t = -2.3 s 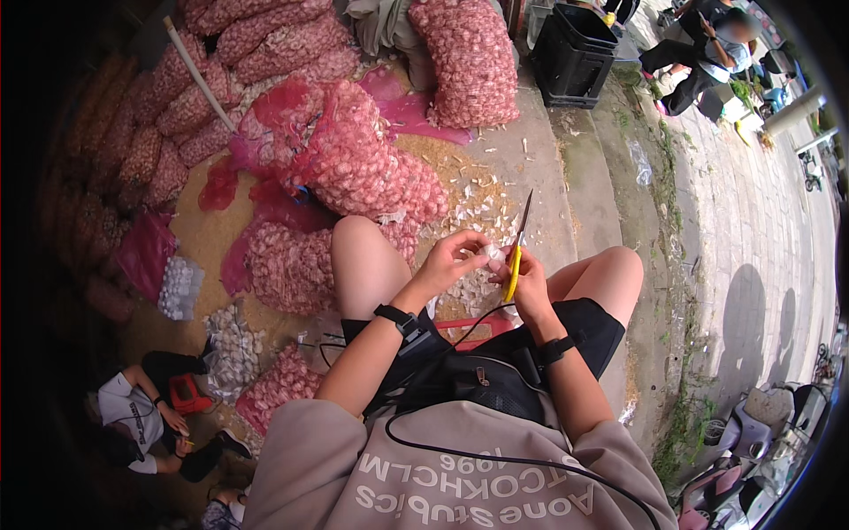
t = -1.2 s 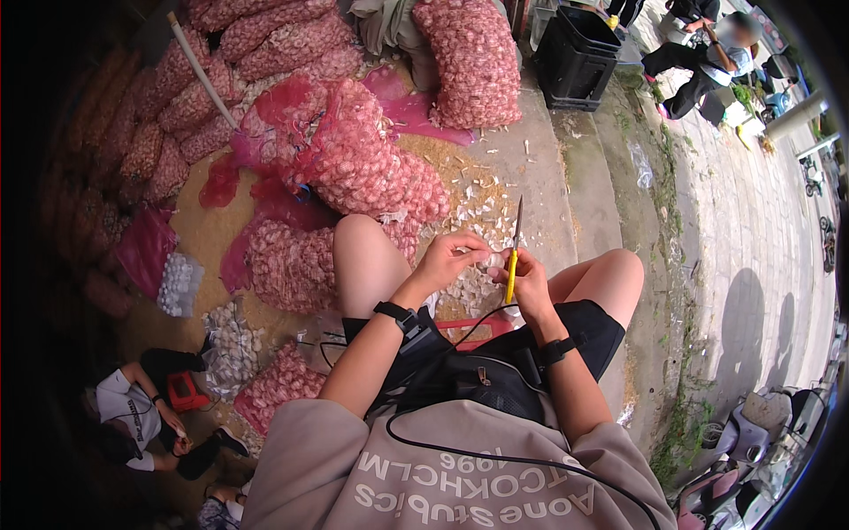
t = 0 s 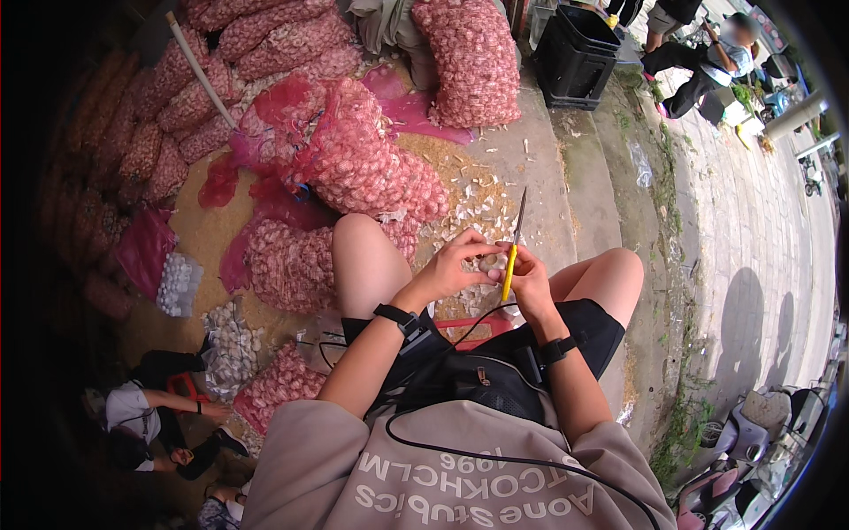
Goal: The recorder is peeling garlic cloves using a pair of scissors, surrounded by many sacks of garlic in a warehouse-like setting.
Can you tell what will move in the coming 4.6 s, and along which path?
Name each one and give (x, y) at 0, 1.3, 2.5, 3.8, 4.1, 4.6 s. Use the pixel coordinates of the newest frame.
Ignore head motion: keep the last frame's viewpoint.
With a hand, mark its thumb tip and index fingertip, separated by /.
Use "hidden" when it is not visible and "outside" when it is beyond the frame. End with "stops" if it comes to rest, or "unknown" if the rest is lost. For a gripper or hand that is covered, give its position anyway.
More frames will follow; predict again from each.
left hand: (493, 282)/(500, 250) (487, 262)/(487, 252) (490, 262)/(489, 242) (489, 268)/(491, 241) (481, 247)/(488, 241) (486, 249)/(493, 253)
right hand: (492, 273)/(496, 246) (494, 268)/(495, 256) (508, 253)/(509, 252) (500, 261)/(502, 254) stops

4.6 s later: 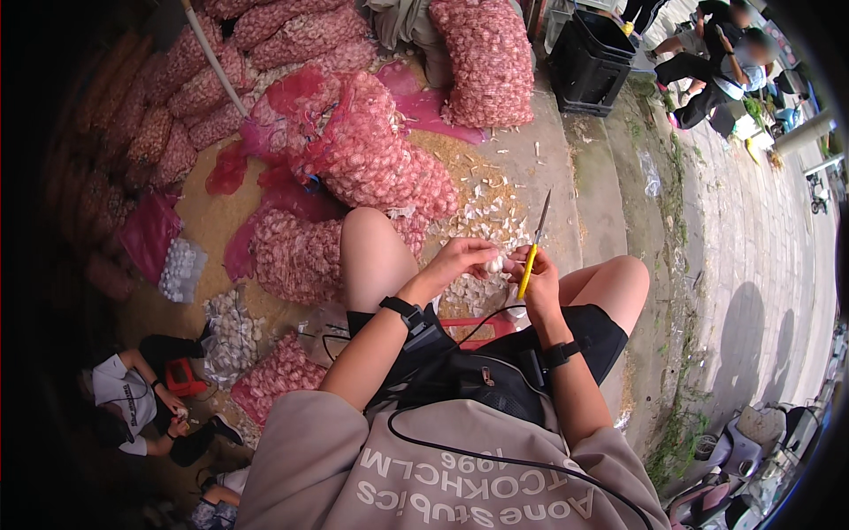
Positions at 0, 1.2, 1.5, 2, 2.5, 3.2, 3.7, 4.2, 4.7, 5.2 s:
left hand: (493, 251)/(500, 255) (329, 323)/(328, 321) (305, 227)/(304, 222) (321, 142)/(328, 135) (340, 141)/(345, 133) (341, 149)/(343, 140) (340, 160)/(345, 156) (340, 177)/(338, 182) (334, 164)/(335, 166) (328, 162)/(329, 159)

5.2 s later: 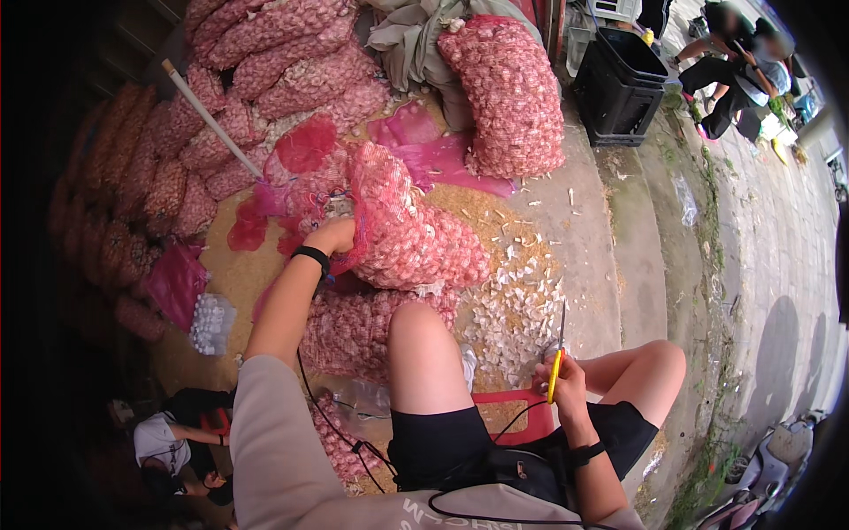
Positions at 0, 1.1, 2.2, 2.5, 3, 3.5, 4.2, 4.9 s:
yellow and red handled scissors: (558, 352) (542, 357) (538, 394) (564, 376) (563, 368) (560, 371) (557, 370) (543, 379)
white garlic bulb: hidden (373, 297) (504, 367) (506, 357) (533, 381) (535, 386) (522, 364) (495, 345)
left hand: (344, 243)/(346, 238) (352, 292)/(377, 279) (504, 345)/(511, 366) (495, 342)/(519, 358) (540, 398)/(545, 371) (533, 397)/(542, 376) (521, 380)/(523, 348) (486, 352)/(494, 330)
right hand: (542, 368)/(547, 363) (524, 373)/(531, 362) (523, 414)/(541, 396) (542, 393)/(552, 391) (539, 388)/(542, 374) (537, 393)/(539, 370) (534, 389)/(545, 369) (533, 402)/(557, 378)

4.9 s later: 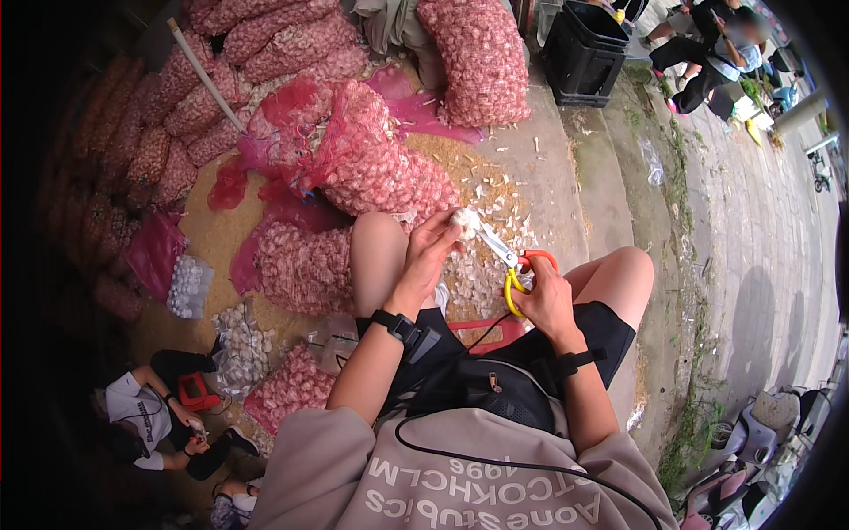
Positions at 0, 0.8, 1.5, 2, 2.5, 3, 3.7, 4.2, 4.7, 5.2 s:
yellow and red handled scissors: (513, 264) (536, 258) (543, 255) (541, 254) (543, 254) (536, 257) (538, 257) (543, 256) (537, 258) (543, 261)
white garlic bulb: (464, 223) (469, 243) (512, 262) (510, 265) (509, 264) (509, 266) stops
left hand: (456, 227)/(463, 210) (463, 234)/(473, 234) (502, 267)/(507, 247) (501, 264)/(500, 257) (500, 267)/(501, 251) (493, 271)/(494, 264) (494, 268)/(492, 265) (499, 268)/(498, 263) (507, 283)/(512, 254) (509, 274)/(516, 258)
right hand: (506, 288)/(527, 263) (517, 274)/(541, 259) (519, 267)/(520, 261) (514, 267)/(520, 260) (515, 269)/(522, 263) (506, 274)/(518, 267) (511, 272)/(519, 266) (523, 267)/(525, 261) stops

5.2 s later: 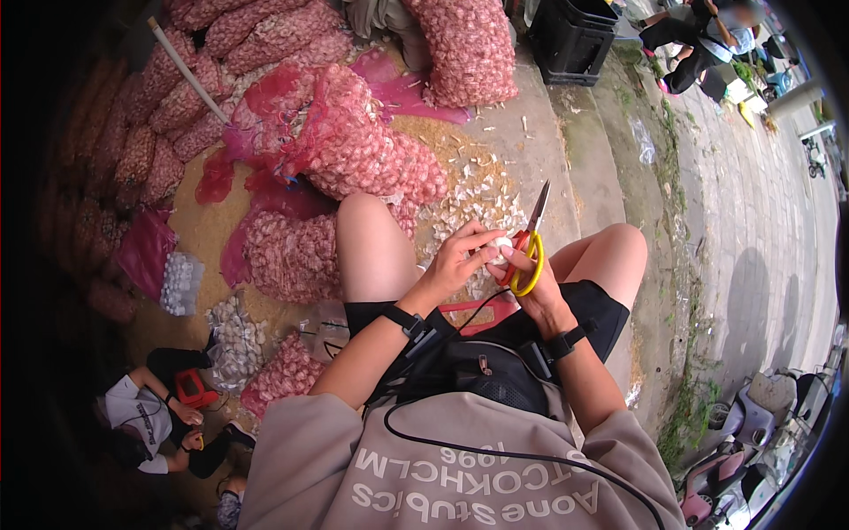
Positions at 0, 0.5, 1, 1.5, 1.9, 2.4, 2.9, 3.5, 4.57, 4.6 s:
left hand: (496, 253)/(504, 236) (488, 240)/(496, 231) (490, 250)/(498, 232) (487, 250)/(494, 232) (487, 246)/(492, 232) (481, 243)/(484, 233) (483, 250)/(489, 237) (479, 251)/(484, 240) (477, 237)/(479, 225) (480, 241)/(483, 229)

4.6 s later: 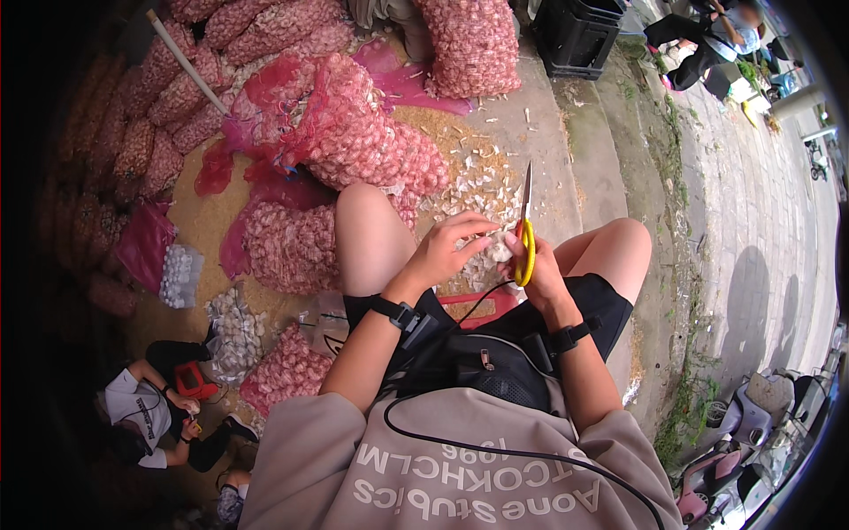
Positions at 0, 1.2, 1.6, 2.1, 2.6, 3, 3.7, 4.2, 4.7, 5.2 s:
left hand: (483, 233)/(487, 221) (485, 239)/(491, 229) (483, 245)/(488, 233) (490, 246)/(495, 227) (490, 256)/(487, 244) (491, 244)/(492, 229) (488, 242)/(491, 229) stops
right hand: (508, 235)/(506, 238) (503, 244)/(501, 235) (502, 244)/(502, 235) (506, 240)/(502, 237) (504, 242)/(507, 236) (510, 240)/(506, 236) (503, 242)/(510, 237) (503, 243)/(513, 237) (495, 255)/(509, 239) (494, 253)/(509, 236)

